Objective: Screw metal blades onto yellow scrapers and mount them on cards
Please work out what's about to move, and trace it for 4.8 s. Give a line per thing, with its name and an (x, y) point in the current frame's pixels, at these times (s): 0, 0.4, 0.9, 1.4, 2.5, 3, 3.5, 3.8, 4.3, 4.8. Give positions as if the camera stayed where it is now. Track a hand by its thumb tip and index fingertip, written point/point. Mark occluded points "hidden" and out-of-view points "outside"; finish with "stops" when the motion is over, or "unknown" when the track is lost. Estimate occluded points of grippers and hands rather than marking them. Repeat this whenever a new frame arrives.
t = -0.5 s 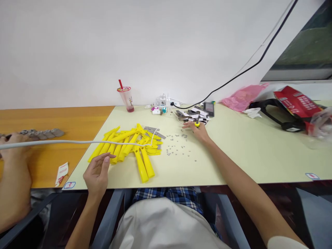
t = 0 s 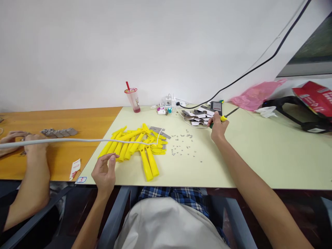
green and yellow screwdriver: (223, 119) (237, 118) (222, 114) (227, 113) (226, 115) (189, 114) (223, 113) (222, 117) (221, 119) (216, 119)
yellow scraper handle: hidden hidden (131, 135) (132, 130) (143, 117) (165, 120) (212, 122) (215, 127) (213, 127) (209, 129)
left hand: (114, 156)/(113, 155) (124, 139)/(123, 136) (132, 135)/(131, 132) (130, 133)/(131, 130) (147, 123)/(144, 115) (165, 128)/(169, 118) (145, 157)/(146, 156) (150, 150)/(150, 151) (175, 136)/(177, 130) (163, 130)/(163, 127)
right hand: (216, 108)/(214, 122) (234, 107)/(227, 119) (213, 110)/(215, 117) (218, 109)/(216, 113) (220, 107)/(214, 116) (173, 113)/(178, 122) (211, 108)/(210, 114) (210, 113)/(210, 117) (211, 113)/(211, 119) (206, 115)/(206, 120)

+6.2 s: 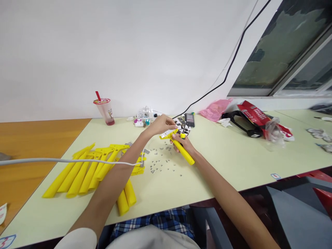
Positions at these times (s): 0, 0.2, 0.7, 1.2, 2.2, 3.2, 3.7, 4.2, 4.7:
green and yellow screwdriver: (183, 136) (183, 135) (183, 135) (197, 132) (192, 132) (188, 134) (187, 134) (183, 134) (181, 133)
yellow scraper handle: (181, 149) (181, 148) (182, 151) (187, 143) (185, 144) (183, 148) stops
metal blade: (168, 132) (168, 132) (172, 134) (187, 124) (182, 126) (177, 128) hidden hidden hidden
yellow blade clamp plate: hidden hidden hidden hidden hidden (180, 118) (178, 127) (173, 130) (173, 132)
left hand: (178, 127)/(177, 129) (178, 129)/(177, 130) (181, 132)/(178, 132) (159, 109)/(157, 112) (138, 155)/(136, 151) (179, 117)/(169, 118) (178, 127)/(170, 129) (175, 133)/(172, 131) (173, 136)/(173, 133)
right hand: (172, 134)/(172, 142) (172, 134)/(173, 142) (172, 134)/(175, 141) (186, 125)/(187, 131) (181, 128)/(183, 133) (177, 130)/(179, 135) (176, 131)/(177, 136) (172, 133)/(174, 138) (172, 133)/(173, 141)

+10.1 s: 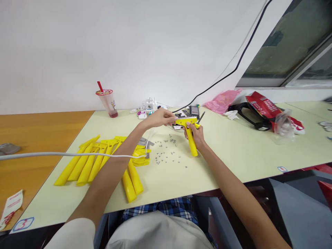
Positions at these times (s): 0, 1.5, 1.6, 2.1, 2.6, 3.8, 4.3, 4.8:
green and yellow screwdriver: (197, 125) (198, 124) (197, 123) (189, 127) (187, 128) (191, 126) (190, 126) (185, 128)
yellow scraper handle: (190, 138) (192, 136) (192, 136) (188, 141) (188, 143) (189, 139) (189, 140) (189, 144)
yellow blade clamp plate: (186, 121) (188, 119) (187, 119) (180, 125) (178, 127) (181, 124) (180, 124) (179, 127)
left hand: (179, 119)/(177, 122) (186, 165)/(185, 166) (186, 161)/(185, 161) (176, 128)/(174, 128) (174, 132)/(173, 126) (178, 161)/(180, 162) (179, 163)/(181, 163) (184, 134)/(182, 134)
right hand: (186, 121)/(187, 128) (189, 118)/(188, 126) (188, 119)/(187, 127) (178, 126)/(179, 133) (176, 128)/(178, 135) (180, 124)/(181, 130) (180, 125)/(181, 131) (176, 129)/(179, 135)

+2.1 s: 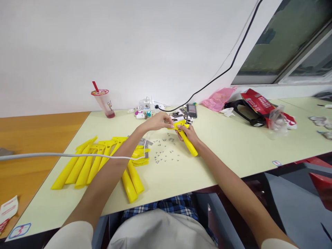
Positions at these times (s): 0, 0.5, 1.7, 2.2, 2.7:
left hand: (175, 127)/(172, 127) (173, 131)/(172, 125) (177, 160)/(179, 161) (178, 161)/(180, 162) (182, 133)/(180, 133)

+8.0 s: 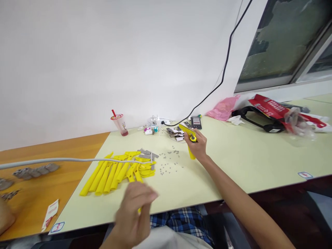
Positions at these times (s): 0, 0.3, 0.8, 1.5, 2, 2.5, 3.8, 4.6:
green and yellow screwdriver: (193, 138) (193, 139) (192, 136) (173, 135) (167, 133) (179, 123) (186, 137) (177, 148)
yellow scraper handle: (190, 143) (190, 144) (186, 142) (162, 141) (154, 140) (147, 147) (145, 154) (147, 157)
metal blade: hidden hidden hidden hidden hidden (147, 125) (149, 134) (151, 137)
yellow blade clamp plate: (187, 130) (187, 131) (184, 126) (163, 125) (157, 129) (148, 129) (149, 137) (151, 141)
left hand: (156, 190)/(166, 188) (186, 149)/(187, 133) (188, 146)/(185, 126) (166, 136)/(163, 122) (161, 143)/(158, 128) (152, 139)/(146, 131) (151, 149)/(147, 138) (153, 152)/(150, 141)
right hand: (185, 133)/(186, 137) (186, 134)/(185, 135) (183, 130)/(184, 136) (164, 132)/(162, 132) (154, 133)/(158, 136) (168, 123)/(173, 121) (188, 129)/(196, 126) (175, 141)/(179, 135)

